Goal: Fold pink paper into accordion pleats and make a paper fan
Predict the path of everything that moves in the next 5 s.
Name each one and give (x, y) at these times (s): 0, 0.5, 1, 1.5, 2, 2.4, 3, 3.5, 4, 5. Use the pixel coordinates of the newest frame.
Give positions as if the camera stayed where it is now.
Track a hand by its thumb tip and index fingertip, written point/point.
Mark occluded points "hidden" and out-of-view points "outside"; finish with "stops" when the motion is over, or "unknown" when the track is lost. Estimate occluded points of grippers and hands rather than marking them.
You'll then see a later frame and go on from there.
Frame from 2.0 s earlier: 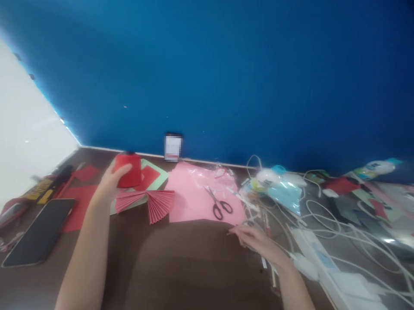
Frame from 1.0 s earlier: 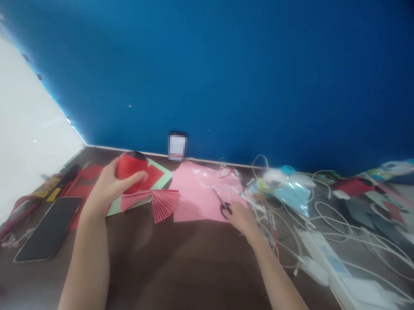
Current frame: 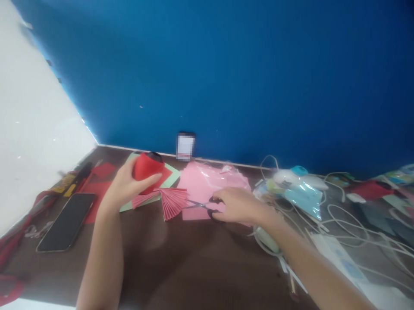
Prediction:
red thread spool: (149, 171) (147, 170) (146, 168) (145, 168) (145, 168) (144, 167) (142, 167) (125, 158) (128, 156) (132, 154)
black-handled scissors: (204, 206) (205, 203) (203, 207) (197, 206) (195, 206) (195, 205) (193, 204) (200, 191) (219, 202) (210, 198)
left hand: (156, 177)/(148, 160) (156, 176)/(149, 162) (156, 174)/(149, 159) (156, 173)/(149, 160) (154, 173)/(147, 158) (153, 172)/(146, 158) (152, 172)/(144, 159) (139, 159)/(126, 151) unknown
right hand: (214, 210)/(216, 208) (216, 206)/(216, 209) (214, 212)/(216, 207) (208, 211)/(211, 208) (208, 208)/(209, 210) (206, 210)/(210, 209) (206, 206)/(208, 208) (206, 199)/(206, 196) (221, 206)/(221, 213) (220, 198)/(220, 204)

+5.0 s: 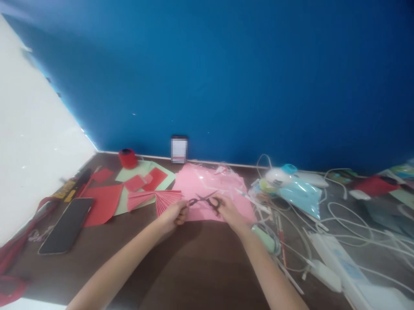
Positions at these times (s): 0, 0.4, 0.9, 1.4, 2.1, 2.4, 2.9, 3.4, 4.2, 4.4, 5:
black-handled scissors: (202, 199) (222, 206) (221, 209) stops
pleated pink paper fan: (155, 193) (157, 193) (154, 193) (156, 192) (157, 192) (163, 187) (177, 197) (185, 197) (185, 206) (187, 206) (182, 208)
left hand: (191, 203)/(187, 208) (160, 189)/(156, 195) (134, 195)/(133, 203) (146, 211)/(152, 210) (151, 208)/(159, 207) (152, 202)/(159, 197) (168, 202)/(173, 202) (181, 206)/(186, 204) (189, 207)/(191, 206) (189, 207)/(191, 204) (183, 207)/(182, 210)
right hand: (210, 199)/(211, 205) (241, 215)/(233, 214) (158, 219)/(156, 229) (155, 191)/(156, 191) (156, 194)/(159, 195) (162, 188)/(165, 190) (177, 201)/(176, 200) (185, 200)/(184, 198) (184, 203)/(185, 208) (187, 203)/(190, 211) (200, 206)/(206, 214)

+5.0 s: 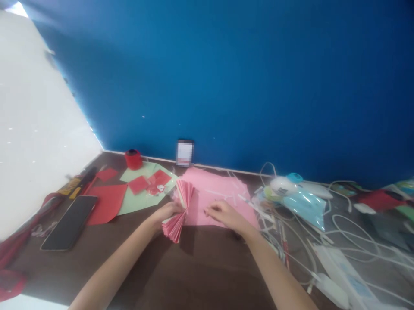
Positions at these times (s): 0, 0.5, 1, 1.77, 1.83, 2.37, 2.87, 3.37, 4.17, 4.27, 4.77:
left hand: (186, 210)/(185, 213) (189, 214)/(180, 218) (185, 218)/(192, 213) (179, 218)/(185, 212) (178, 217)/(183, 213) (194, 210)/(193, 218) (192, 205)/(190, 213) (194, 211)/(195, 218) (188, 203)/(189, 212) (187, 203)/(188, 211) (187, 201)/(191, 206)
right hand: (205, 210)/(210, 218) (196, 209)/(204, 216) (192, 208)/(197, 219) (194, 203)/(196, 214) (194, 203)/(198, 214) (194, 204)/(197, 212) (201, 200)/(205, 210) (198, 202)/(199, 209) (201, 200)/(203, 206) (201, 201)/(203, 207) (203, 203)/(203, 208)

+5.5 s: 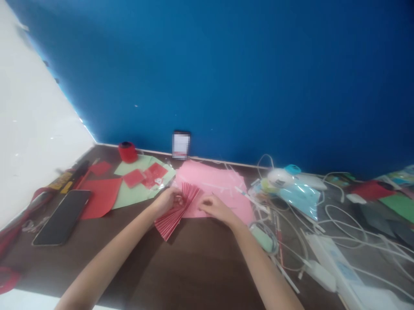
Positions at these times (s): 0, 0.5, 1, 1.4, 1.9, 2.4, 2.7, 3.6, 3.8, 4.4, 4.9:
pleated pink paper fan: (184, 206) (184, 206) (184, 206) (183, 204) (184, 204) (184, 205) (184, 205) (185, 207) (185, 208) (186, 214) (187, 215)
left hand: (181, 192)/(182, 197) (174, 179)/(176, 194) (168, 176)/(178, 197) (173, 180)/(176, 201) (172, 179)/(174, 199) (177, 188)/(171, 202) (175, 193)/(172, 203) (164, 202)/(174, 203) (180, 208)/(183, 212) (182, 213)/(183, 216) (179, 213)/(179, 218)
right hand: (198, 206)/(198, 211) (196, 211)/(196, 215) (185, 206)/(187, 205) (187, 204)/(184, 205) (189, 201)/(192, 203) (201, 204)/(194, 205) (202, 211)/(193, 212) (192, 211)/(189, 209) (190, 209)/(188, 212) (190, 211)/(189, 214) (191, 212)/(191, 216)

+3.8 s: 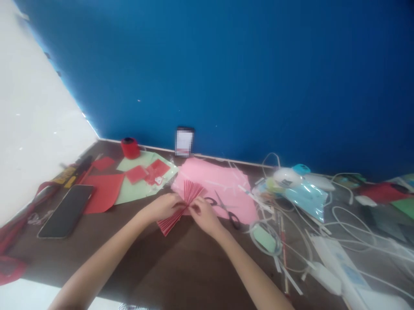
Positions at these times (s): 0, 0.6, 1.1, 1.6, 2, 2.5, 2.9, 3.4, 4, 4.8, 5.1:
pleated pink paper fan: (188, 206) (188, 211) (189, 213) (189, 211) (188, 213) (188, 211) (189, 207) (187, 197) (187, 204) (187, 210) (186, 209)
left hand: (182, 205)/(185, 209) (184, 211)/(185, 213) (181, 210)/(181, 215) (186, 208)/(181, 213) (182, 208)/(182, 213) (176, 205)/(182, 208) (173, 207)/(174, 214) (180, 201)/(186, 195) (184, 208)/(191, 203) (184, 211)/(188, 211) (183, 210)/(185, 211)
right hand: (192, 207)/(190, 210) (193, 209)/(191, 211) (194, 210)/(193, 213) (195, 210)/(194, 214) (196, 211)/(195, 216) (200, 213)/(197, 216) (199, 203)/(198, 206) (192, 198)/(190, 199) (188, 204)/(187, 207) (188, 213)/(189, 213) (188, 211)/(189, 212)

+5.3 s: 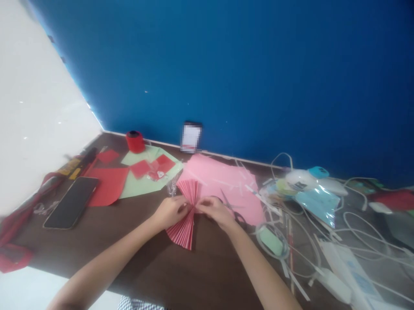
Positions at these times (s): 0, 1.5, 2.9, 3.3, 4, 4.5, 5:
left hand: (186, 206)/(188, 208) (189, 225)/(176, 215) (189, 205)/(193, 199) (188, 201)/(194, 199) (188, 206)/(192, 207) (188, 208)/(194, 210) (191, 209)/(191, 202)
right hand: (196, 206)/(197, 208) (231, 208)/(229, 207) (201, 213)/(196, 203) (199, 204)/(196, 194) (224, 208)/(220, 206) (208, 212)/(205, 210) (197, 207)/(197, 211)

